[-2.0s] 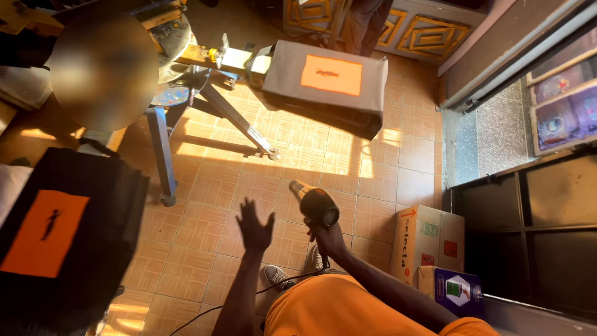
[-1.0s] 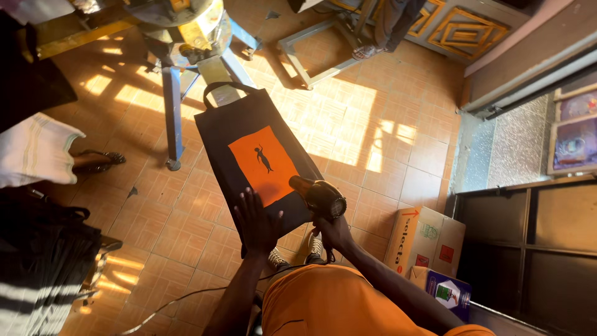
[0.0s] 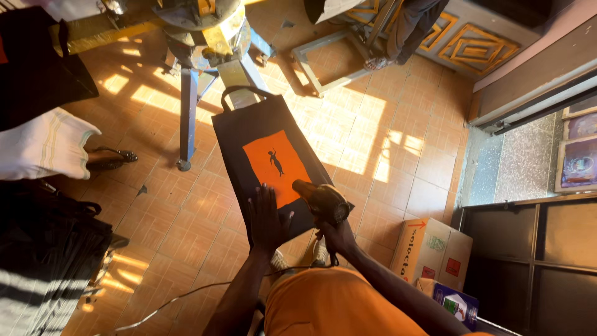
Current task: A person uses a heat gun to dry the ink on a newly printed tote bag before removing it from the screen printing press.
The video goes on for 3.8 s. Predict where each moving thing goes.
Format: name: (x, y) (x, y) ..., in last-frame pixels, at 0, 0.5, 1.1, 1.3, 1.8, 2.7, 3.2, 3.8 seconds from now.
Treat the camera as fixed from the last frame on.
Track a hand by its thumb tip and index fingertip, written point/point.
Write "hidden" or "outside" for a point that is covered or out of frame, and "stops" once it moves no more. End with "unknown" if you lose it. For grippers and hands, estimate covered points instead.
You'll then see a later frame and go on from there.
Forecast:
black hair dryer (heat gun): (326, 203) (334, 210) (338, 204) (343, 204) (304, 196) (245, 224) (258, 227) (256, 224)
left hand: (294, 212)/(272, 188) (298, 199)/(277, 173) (302, 206)/(288, 178) (297, 196)/(280, 172) (326, 207)/(315, 199) (269, 224)/(266, 218) (278, 226)/(276, 219) (277, 224)/(274, 219)
right hand: (317, 223)/(314, 229) (326, 227)/(320, 229) (327, 221)/(324, 227) (329, 218)/(326, 225) (314, 226)/(314, 205) (285, 199)/(274, 170) (284, 171)/(276, 156) (272, 178)/(260, 150)

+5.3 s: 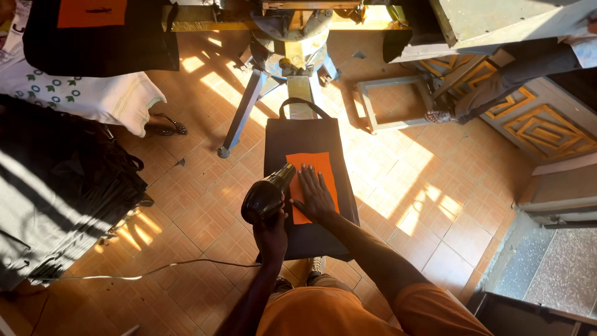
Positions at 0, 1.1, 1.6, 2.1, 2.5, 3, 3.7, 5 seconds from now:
black hair dryer (heat gun): (264, 199) (279, 218) (316, 213) (359, 223) (352, 224) (385, 229) (386, 269) (326, 182)
black tote bag with orange figure print: (309, 185) (309, 185) (309, 185) (309, 185) (314, 173) (255, 174) (130, 43) (130, 43)
rotating screen printing press: (292, 30) (292, 30) (292, 30) (292, 30) (296, 25) (298, 19) (288, 36) (288, 36)
left hand: (284, 205)/(280, 198) (289, 233)/(282, 226) (316, 242)/(314, 224) (326, 221)/(318, 192) (323, 205)/(308, 176) (316, 227)/(296, 204) (327, 229)/(323, 214) (294, 222)/(273, 203)
right hand: (287, 197)/(298, 168) (329, 191)/(324, 180) (320, 230)/(312, 215) (337, 237)/(335, 240) (334, 244)/(331, 251) (362, 235)/(360, 235) (359, 263)/(362, 260) (313, 199)/(316, 191)

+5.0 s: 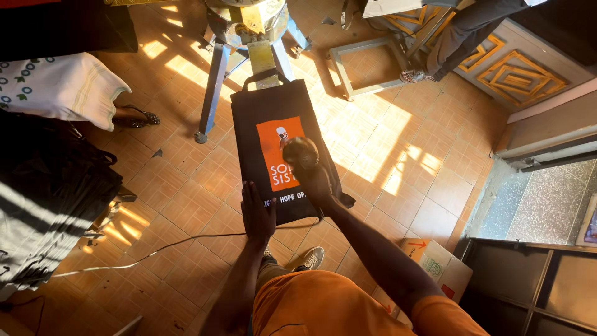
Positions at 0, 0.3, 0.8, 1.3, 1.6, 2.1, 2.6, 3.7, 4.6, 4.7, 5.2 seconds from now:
black hair dryer (heat gun): (300, 155) (300, 129) (309, 201) (315, 212) (338, 209) (338, 203) (319, 158) (307, 183) (324, 203) (324, 201) (317, 201)
left hand: (274, 198)/(252, 183) (275, 202)/(252, 184) (264, 198)/(253, 195) (271, 209)/(251, 199) (305, 220)/(285, 197) (312, 210)/(297, 181) (284, 193)/(268, 168) (270, 197)/(254, 175) (255, 207)/(248, 203) (263, 208)/(254, 200) (311, 243)/(297, 216)
right hand: (289, 173)/(292, 165) (297, 142)/(301, 135) (297, 215)/(302, 225) (308, 231)/(312, 242) (325, 228)/(328, 239) (324, 217)/(325, 229) (304, 167)/(309, 169) (296, 194)/(298, 206) (320, 224)/(321, 226) (321, 223)/(322, 223) (312, 218)/(315, 221)

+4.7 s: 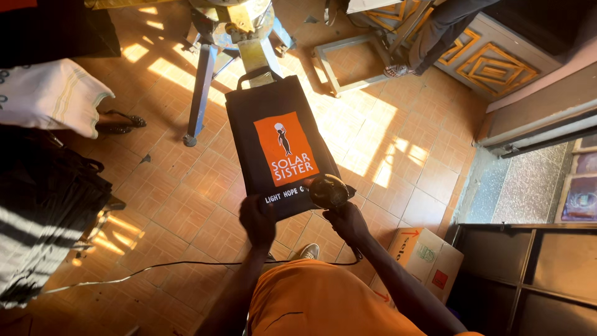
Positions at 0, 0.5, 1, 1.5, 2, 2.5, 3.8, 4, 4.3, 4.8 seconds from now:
black hair dryer (heat gun): (327, 191) (321, 192) (324, 178) (318, 158) (307, 123) (295, 129) (326, 187) (342, 184) (347, 185) (358, 188)
black Solar Sister tote bag: (285, 148) (285, 148) (285, 148) (285, 148) (285, 148) (285, 148) (290, 148) (290, 152) (252, 159) (121, 34)
rotating screen printing press: (233, 13) (233, 13) (233, 13) (233, 13) (233, 13) (233, 13) outside outside outside outside
left hand: (266, 203)/(256, 195) (315, 234)/(301, 209) (313, 233)/(299, 209) (308, 229)/(300, 211) (304, 227)/(303, 212) (306, 225)/(300, 214) (319, 240)/(313, 211) (322, 235)/(314, 206) (289, 221)/(278, 193) (277, 216)/(258, 196)
right hand: (326, 213)/(326, 214) (317, 208)/(320, 212) (318, 200)/(318, 198) (311, 176)/(317, 175) (294, 163)/(298, 152) (293, 159)/(298, 146) (323, 203)/(318, 205) (336, 204)/(332, 208) (342, 206)/(336, 206) (346, 207)/(343, 212)

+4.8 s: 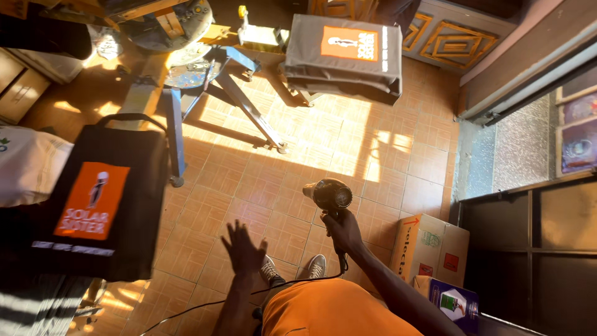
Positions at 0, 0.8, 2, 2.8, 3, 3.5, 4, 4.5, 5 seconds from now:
black hair dryer (heat gun): (330, 195) (343, 198) (316, 202) (286, 183) (286, 176) (283, 148) (322, 183) (304, 216) (333, 206)
black Solar Sister tote bag: (345, 52) (268, 141) (228, 152) (239, 163) (251, 161) (261, 163) (261, 155) (261, 164) (262, 164)
rotating screen printing press: (168, 37) (180, 41) hidden (182, 83) (193, 75) (198, 66) (183, 40) (180, 60) (170, 55)
left hand: (264, 239)/(243, 224) (305, 210)/(287, 189) (277, 238)/(244, 203) (279, 214)/(247, 195) (277, 209)/(246, 195) (282, 213)/(249, 205) (270, 204)/(240, 197) (260, 204)/(245, 206) (257, 213)/(245, 206)
right hand: (323, 216)/(322, 222) (330, 218)/(328, 218) (311, 227)/(313, 226) (284, 204)/(289, 202) (283, 196)/(289, 193) (282, 172)/(283, 167) (308, 209)/(310, 219) (292, 226)/(295, 244) (319, 219)/(322, 232)

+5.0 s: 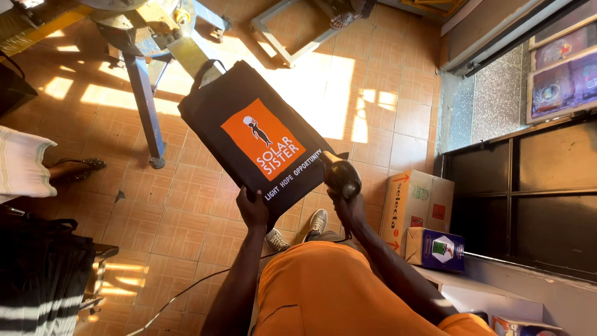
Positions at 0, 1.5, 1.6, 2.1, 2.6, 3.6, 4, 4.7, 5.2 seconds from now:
black hair dryer (heat gun): (341, 176) (307, 158) (313, 161) (316, 173) (306, 175) (312, 184) (314, 175) (316, 172) (289, 142)
rotating screen printing press: (140, 17) (130, 5) stops
left hand: (260, 190)/(245, 184) (291, 206)/(265, 183) (290, 207)/(264, 183) (292, 206)/(263, 180) (292, 206)/(261, 178) (292, 209)/(262, 177) (292, 210)/(260, 177) stops
right hand: (328, 191)/(332, 203) (296, 180)/(301, 182) (302, 185)/(307, 191) (310, 193)/(313, 196) (299, 193)/(304, 198) (309, 198)/(314, 204) (305, 194)/(310, 196) (308, 189)/(312, 196) (286, 161)/(289, 157)

